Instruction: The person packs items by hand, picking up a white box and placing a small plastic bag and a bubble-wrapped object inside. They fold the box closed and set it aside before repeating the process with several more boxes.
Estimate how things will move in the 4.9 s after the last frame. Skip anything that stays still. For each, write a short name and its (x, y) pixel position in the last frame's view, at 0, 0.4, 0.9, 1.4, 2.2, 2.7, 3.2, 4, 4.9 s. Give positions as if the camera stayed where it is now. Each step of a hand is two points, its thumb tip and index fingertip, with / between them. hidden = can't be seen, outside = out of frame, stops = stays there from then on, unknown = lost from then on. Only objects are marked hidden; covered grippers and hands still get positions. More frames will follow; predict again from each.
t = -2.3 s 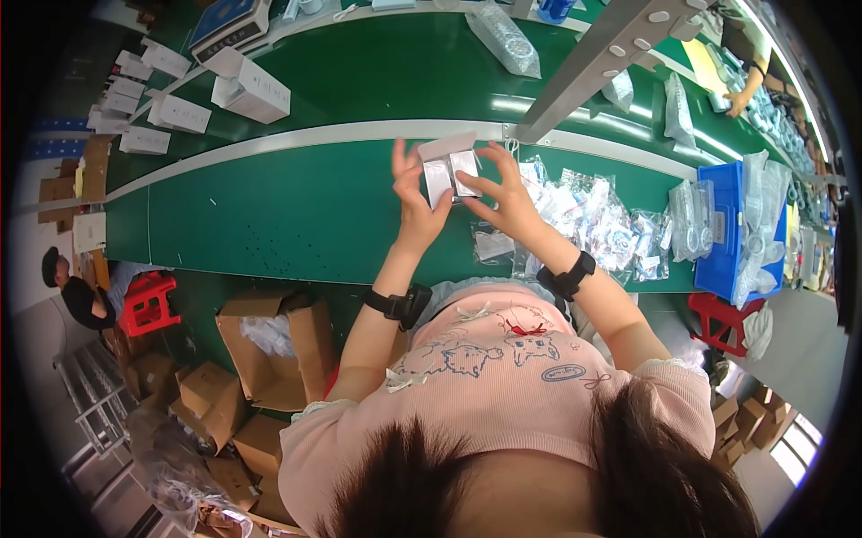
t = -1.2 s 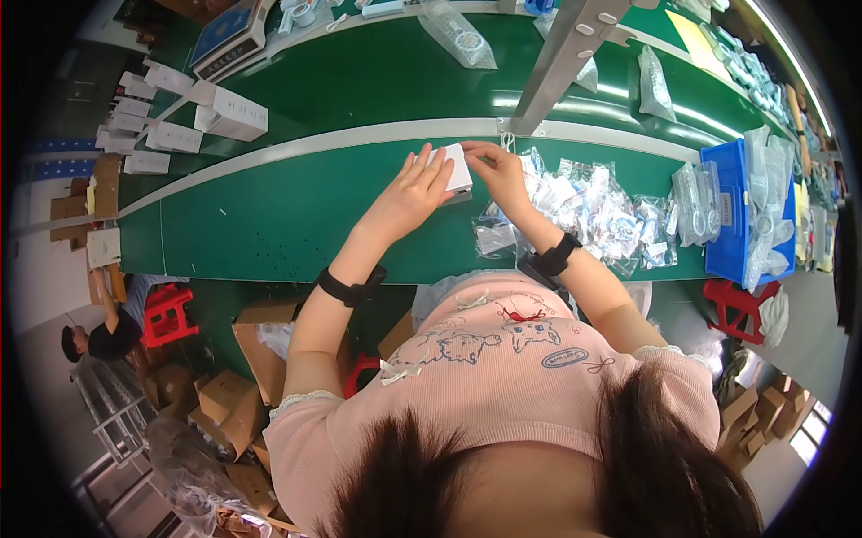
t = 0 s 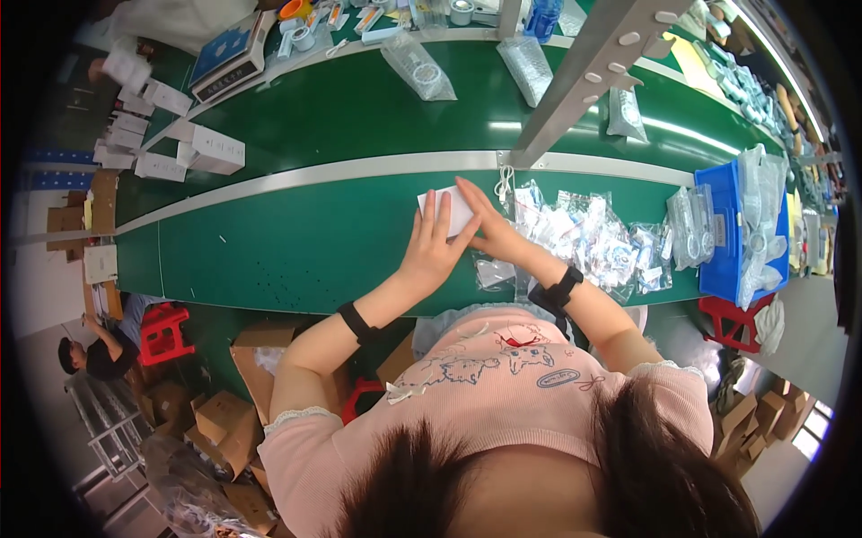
white cardboard box: (447, 211) (445, 210) (441, 209) (455, 209) (271, 113) (249, 125) stops
bubble-wrapped handheld fan: (420, 67) (420, 67) (420, 67) (420, 67) (420, 67) (420, 67) (366, 111) (424, 173) (393, 177)
bubble-wrapped handheld fan: (527, 67) (527, 67) (527, 67) (527, 67) (527, 67) (421, 113) (432, 212) (432, 212) (402, 221)
bubble-wrapped handheld fan: (625, 110) (625, 110) (625, 110) (625, 110) (625, 110) (625, 110) (625, 110) (691, 269) (723, 238)
left hand: (456, 238)/(468, 210) (458, 243)/(476, 220) (455, 241)/(460, 229) (442, 222)/(438, 192) (271, 119)/(241, 109) (323, 93)/(296, 78) (397, 197)/(389, 182) (416, 185)/(370, 170) (382, 182)/(359, 182)
right hand: (464, 235)/(459, 183) (458, 240)/(460, 179) (452, 239)/(453, 178) (452, 208)/(459, 163) (411, 89)/(432, 51) (438, 146)/(447, 116) (569, 105)/(585, 97) (659, 261)/(658, 246) (709, 238)/(732, 222)

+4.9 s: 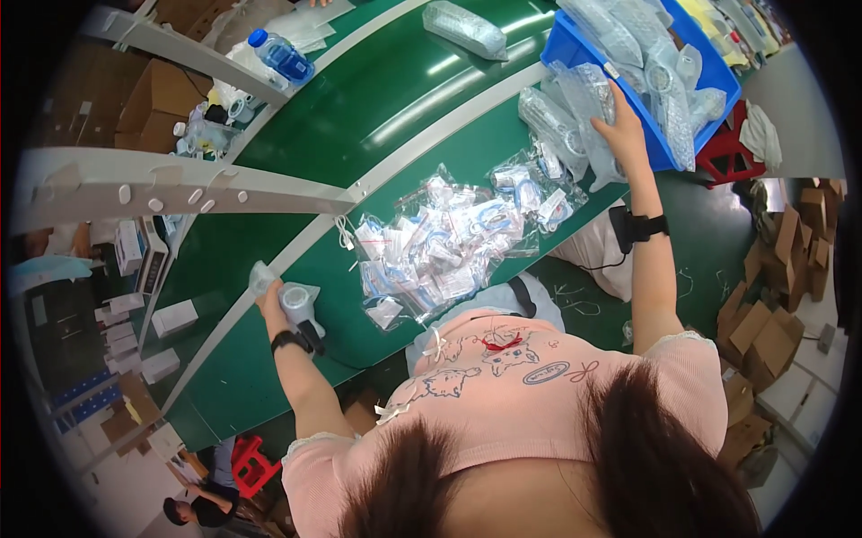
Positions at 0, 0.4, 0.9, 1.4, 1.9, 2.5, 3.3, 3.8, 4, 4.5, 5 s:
bubble-wrapped handheld fan: (265, 284) (364, 242) (497, 120) (421, 142) (389, 149) (504, 125) (525, 162) stops
bubble-wrapped handheld fan: (299, 305) (401, 275) (517, 156) (456, 166) (430, 170) (518, 165) (543, 125) stops
pile of small plastic bags: (447, 242) (447, 242) (485, 237) (455, 250) (447, 242) (447, 242) (447, 242) (447, 242) (447, 242) (432, 245) (429, 235)
left hand: (276, 281)/(268, 287) (355, 269)/(362, 245) (492, 104)/(498, 105) (413, 126)/(429, 129) (382, 129)/(400, 132) (499, 98)/(501, 104) (270, 367)/(110, 182) unknown
right hand: (594, 119)/(611, 82) (584, 121)/(580, 85) (570, 187)/(569, 169) (479, 217)/(476, 194) (547, 159)/(536, 144) (541, 199)/(538, 187) unknown

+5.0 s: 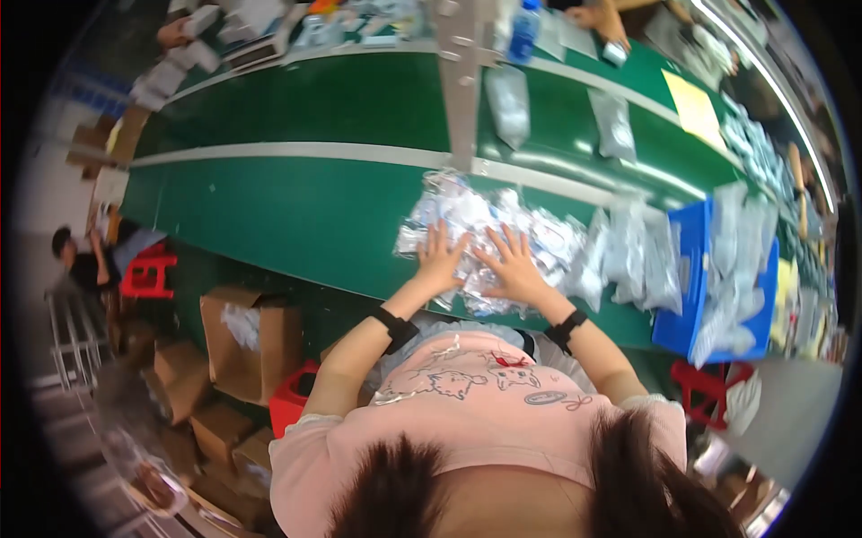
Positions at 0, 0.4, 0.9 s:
bubble-wrapped handheld fan: (508, 105) (513, 101) (547, 145)
left hand: (462, 285)/(471, 239) (426, 277)/(424, 235) (447, 258)/(461, 228)
right hand: (489, 288)/(479, 248) (508, 138)/(527, 108) (546, 181)/(555, 163)

